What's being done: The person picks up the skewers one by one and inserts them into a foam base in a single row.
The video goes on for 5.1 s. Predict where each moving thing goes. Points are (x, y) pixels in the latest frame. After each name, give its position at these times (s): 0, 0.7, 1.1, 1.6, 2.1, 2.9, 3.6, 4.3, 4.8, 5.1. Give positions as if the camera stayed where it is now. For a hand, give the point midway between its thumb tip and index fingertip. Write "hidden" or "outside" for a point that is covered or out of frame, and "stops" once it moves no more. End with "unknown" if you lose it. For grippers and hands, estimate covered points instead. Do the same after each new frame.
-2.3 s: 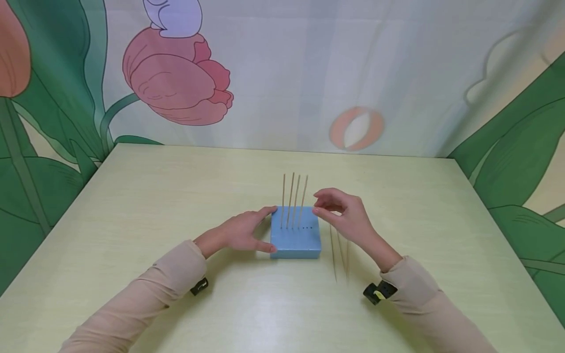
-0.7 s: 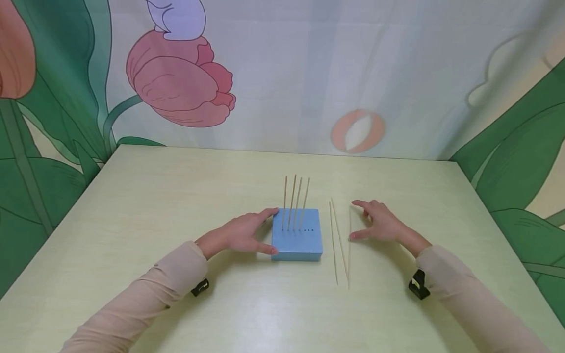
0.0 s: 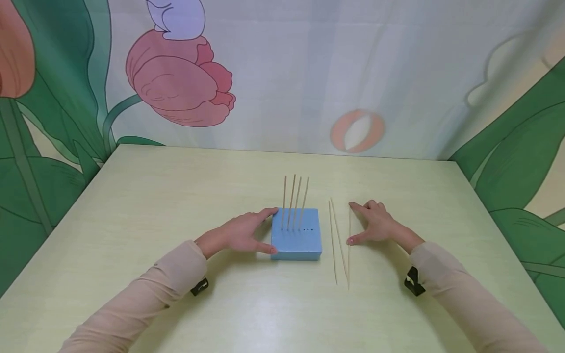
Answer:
thin wooden skewer: (349, 248) (355, 244) (354, 231) (346, 221) (339, 206) (318, 195) (311, 204) stops
right hand: (344, 218) (351, 208) (352, 196) (344, 191) (333, 196) (313, 196) (304, 203) (320, 206) (331, 214) (332, 212)

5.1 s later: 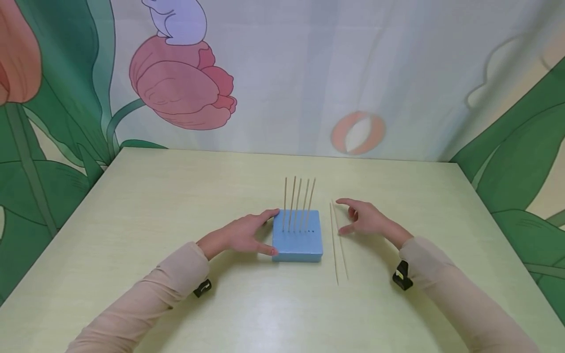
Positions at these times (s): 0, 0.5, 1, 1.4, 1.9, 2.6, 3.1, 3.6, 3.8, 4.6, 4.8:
thin wooden skewer: (340, 239) (341, 239) (343, 240) (345, 238) (349, 227) (348, 197) (331, 194) (320, 195) (316, 200) (315, 205) (315, 205)
right hand: (333, 213) (330, 212) (331, 212) (336, 206) (343, 200) (340, 198) (323, 196) (312, 197) (310, 200) (315, 202) (322, 201)

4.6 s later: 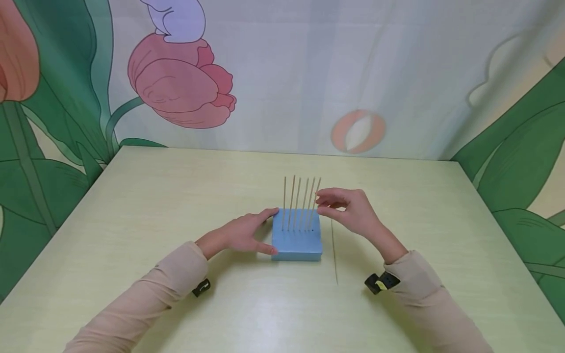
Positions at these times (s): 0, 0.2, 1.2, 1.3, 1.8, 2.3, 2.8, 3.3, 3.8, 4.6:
thin wooden skewer: (334, 242) (334, 242) (334, 242) (334, 242) (333, 243) (336, 240) (345, 222) (351, 201) (351, 190) (331, 193)
right hand: (314, 201) (322, 200) (325, 217) (325, 217) (324, 217) (328, 214) (336, 200) (341, 196) (341, 187) (323, 194)

